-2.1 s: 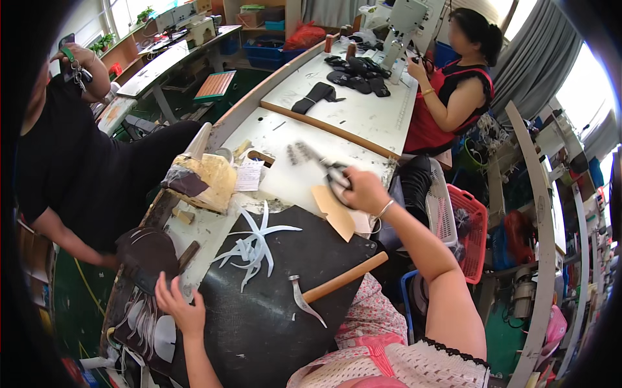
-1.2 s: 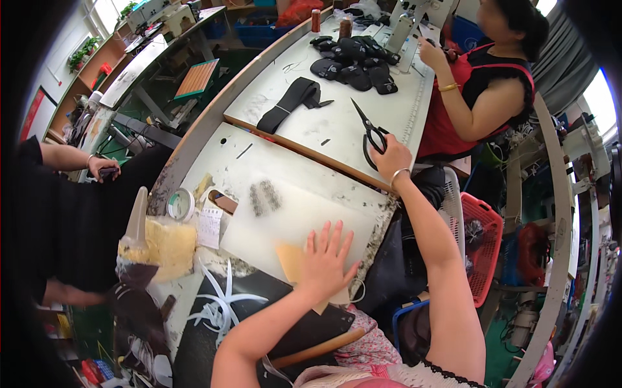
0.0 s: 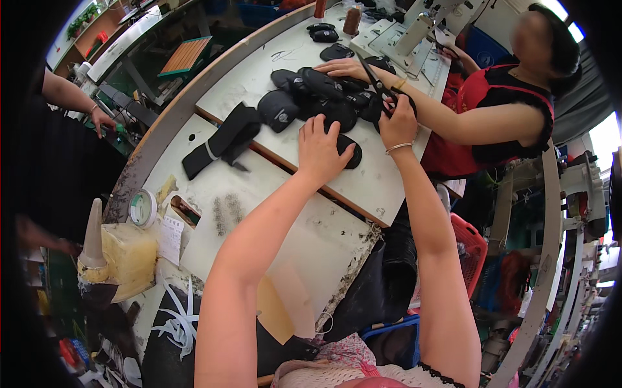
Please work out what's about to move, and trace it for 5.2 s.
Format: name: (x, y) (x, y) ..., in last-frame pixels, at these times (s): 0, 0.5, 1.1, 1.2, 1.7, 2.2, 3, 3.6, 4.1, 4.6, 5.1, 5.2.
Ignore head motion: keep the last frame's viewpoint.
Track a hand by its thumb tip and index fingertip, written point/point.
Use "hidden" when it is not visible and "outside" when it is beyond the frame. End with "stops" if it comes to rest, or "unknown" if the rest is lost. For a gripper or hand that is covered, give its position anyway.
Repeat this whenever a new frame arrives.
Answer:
black scissors: (381, 90) (349, 139) (341, 216) (330, 248) (360, 369) (367, 371) (377, 352) (365, 370) (369, 362) (388, 304) (392, 106) (377, 110)
black padded shoe tongue: (373, 110) (370, 150) (335, 240) (316, 275) (309, 365) (323, 366) outside (308, 373) (312, 362) (341, 324) (378, 92) (382, 79)
black padded shoe tongue: (348, 151) (319, 195) (235, 255) stops
bunch of black shoe tongues: (321, 92) (321, 92) (321, 92) (321, 92) (321, 92) (321, 92) (321, 92) (321, 92) (321, 92) (321, 92) (268, 164) (269, 157)
left hand: (348, 145)/(336, 123) (322, 185)/(306, 171) (338, 286)/(325, 243) (325, 289)/(318, 254) (315, 373)/(307, 342) (324, 372)/(319, 341) outside/(338, 369) (303, 362)/(304, 347) (309, 350)/(311, 335) (343, 317)/(345, 302) (280, 199)/(281, 135) (276, 192)/(281, 132)
right hand: (384, 108)/(393, 101) (357, 150)/(366, 139) (326, 235)/(346, 229) (315, 277)/(338, 264) (361, 386)/(341, 360) outside/(363, 373) (351, 368)/(358, 359) outside/(354, 369) (379, 383)/(377, 369) (377, 322)/(375, 321) (378, 112)/(400, 121) (351, 116)/(378, 111)

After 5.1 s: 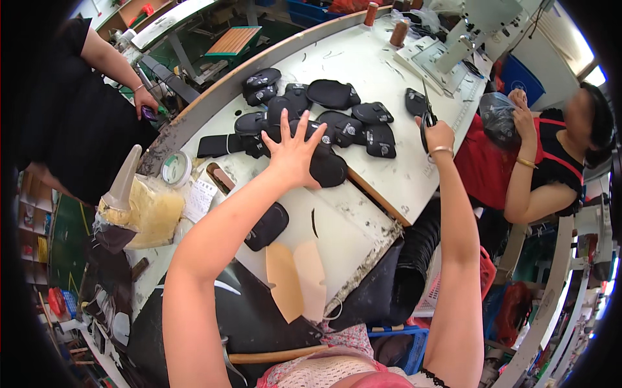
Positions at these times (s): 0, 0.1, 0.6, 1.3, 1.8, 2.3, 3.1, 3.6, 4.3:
black scissors: (428, 116) (413, 117) (364, 133) (338, 230) (334, 258) (430, 132) (343, 80) (330, 153) (365, 97)
black padded shoe tongue: (416, 101) (422, 90) stops
black padded shoe tongue: (267, 226) (267, 226) (267, 226) (267, 226) (263, 214) (408, 107) stops
bunch of black shoe tongues: (311, 145) (312, 141) (330, 158) (246, 313) stops
black padded shoe tongue: hidden hidden hidden (339, 215) (290, 264) (290, 260) (290, 260) (290, 260) hidden
black padded shoe tongue: hidden hidden hidden (292, 153) (292, 153) (296, 146) (263, 225) (263, 225) hidden
black padded shoe tongue: hidden hidden hidden (329, 161) (329, 161) (335, 162) (259, 263) stops
black padded shoe tongue: (332, 94) (332, 94) (332, 94) (332, 94) (332, 94) (332, 94) (328, 103) (299, 240) (299, 240)
black padded shoe tongue: hidden hidden (293, 94) (293, 94) (293, 94) (293, 94) (293, 94) (293, 94) (329, 107)
small stack of black shoe tongues: (261, 85) (261, 85) (261, 85) (261, 85) (261, 85) (261, 85) (262, 81) (248, 133) (253, 223)
left hand: (313, 183)/(325, 123) (310, 176)/(324, 121) (328, 173)/(339, 130) (233, 343)/(237, 299) (265, 237)/(251, 195) (338, 192)/(339, 140) (272, 110)/(268, 82) (232, 155)/(241, 120) (262, 150)/(274, 132)
right hand: (414, 119)/(433, 132) (390, 119)/(414, 119) (344, 149)/(354, 137) (334, 236)/(346, 224) (316, 264)/(328, 254) (414, 132)/(427, 145) (329, 106)/(352, 91) (309, 176)/(324, 170) (327, 119)/(342, 112)

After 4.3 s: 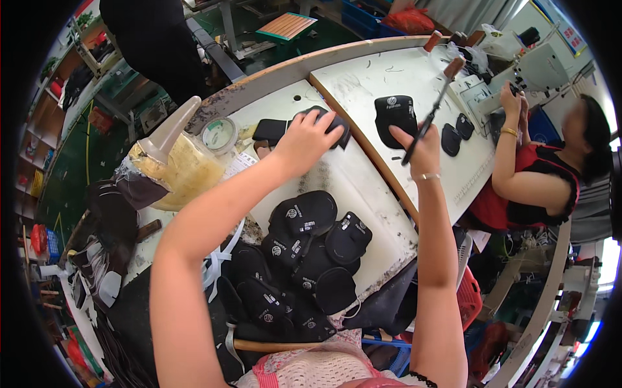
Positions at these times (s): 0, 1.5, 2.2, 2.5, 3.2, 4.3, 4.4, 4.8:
black scissors: (428, 121) (369, 350) (378, 340) (428, 260) (448, 138) (340, 244) (322, 256) (221, 318)
black padded shoe tongue: (396, 120) (351, 232) stops
black padded shoe tongue: (328, 126) (352, 345) (354, 332) (343, 309) (319, 285) (228, 370) (224, 373) (192, 375)
black padded shoe tongue: hidden hidden hidden hidden hidden hidden (241, 249) (193, 304)
left hand: (320, 141)/(337, 128) (351, 330)/(346, 312) (348, 328)/(348, 304) (337, 311)/(333, 288) (309, 303)/(304, 280) (242, 365)/(241, 346) (234, 365)/(235, 346) (204, 363)/(197, 349)
right hand: (390, 130)/(403, 128) (368, 369)/(349, 349) (386, 363)/(362, 351) (417, 252)/(429, 259) (443, 151)/(457, 143) (299, 274)/(323, 241) (253, 291)/(267, 261) (215, 334)/(226, 329)

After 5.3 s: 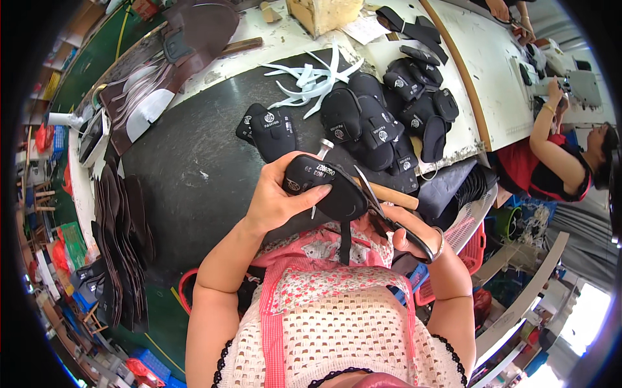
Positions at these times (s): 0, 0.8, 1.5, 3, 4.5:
black scissors: (384, 215) (395, 279) (397, 292) (375, 253) (412, 218)
black padded shoe tongue: (326, 187) (368, 250) (382, 266) (354, 201) (270, 163)
left hand: (326, 191)/(322, 166) (372, 254)/(379, 238) (387, 273)/(391, 261) (362, 202)/(351, 191) (280, 159)/(265, 140)
right hand: (401, 234)/(366, 230) (396, 294)/(392, 291) (394, 301)/(388, 302) (358, 263)/(374, 253) (395, 217)/(415, 220)

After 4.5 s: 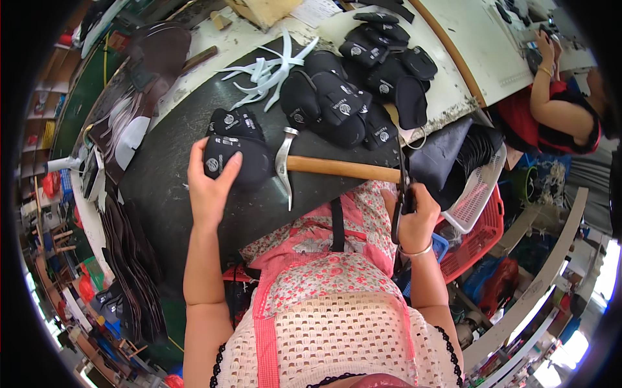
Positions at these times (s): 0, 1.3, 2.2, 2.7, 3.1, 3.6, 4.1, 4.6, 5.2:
black scissors: (401, 192) (376, 211) (400, 234) (404, 247) (395, 244) (391, 244) (384, 244) (365, 76) (393, 155)
black padded shoe tongue: (238, 161) (237, 141) stops
black padded shoe tongue: hidden (335, 164) (371, 199) (351, 192) (347, 223) (345, 219) (339, 222) (225, 159) (225, 159)
black padded shoe tongue: hidden hidden hidden hidden hidden hidden hidden (345, 102) (324, 151)
left hand: (243, 155)/(228, 140) (341, 174)/(339, 147) (378, 210)/(379, 181) (358, 204)/(346, 173) (353, 235)/(353, 189) (350, 229)/(349, 185) (343, 235)/(345, 193) (228, 139)/(208, 114) (335, 163)/(335, 138)
right hand: (382, 194)/(405, 193) (373, 229)/(363, 213) (400, 249)/(385, 250) (406, 260)/(395, 272) (411, 257)/(390, 255) (385, 265)/(392, 252) (374, 267)/(395, 257) (339, 102)/(377, 92) (358, 185)/(368, 180)

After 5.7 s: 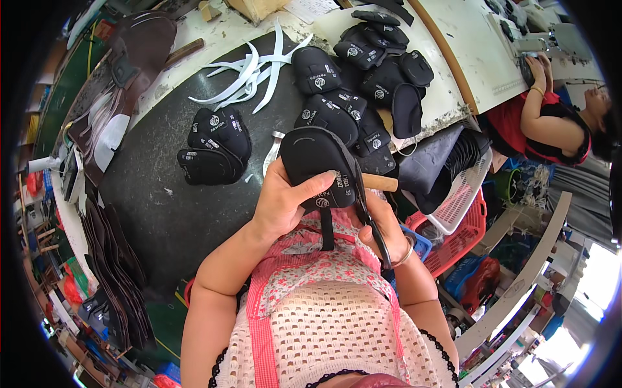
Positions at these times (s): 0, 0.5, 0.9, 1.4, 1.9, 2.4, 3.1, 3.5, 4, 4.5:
black scissors: (367, 215) (368, 220) (371, 227) (378, 233) (380, 245) (385, 246) (379, 247) (375, 249) (339, 225) (355, 202)
black padded shoe tongue: (320, 168) (326, 174) (335, 187) (345, 203) (351, 210) (331, 229) (327, 225) (331, 233) (275, 214) (233, 189)
left hand: (331, 180)/(333, 158) (336, 186)/(340, 164) (345, 196)/(350, 176) (355, 210)/(351, 185) (346, 203)/(351, 192) (336, 240)/(334, 219) (333, 237)/(327, 220) (337, 246)/(327, 231) (290, 225)/(279, 202) (246, 195)/(230, 172)
right hand: (362, 234)/(352, 210) (368, 243)/(361, 235) (369, 242)/(358, 236) (374, 249)/(367, 245) (374, 261)/(363, 261) (389, 262)/(378, 255) (374, 270)/(382, 257) (362, 267)/(383, 253) (331, 251)/(350, 227) (331, 213)/(361, 204)

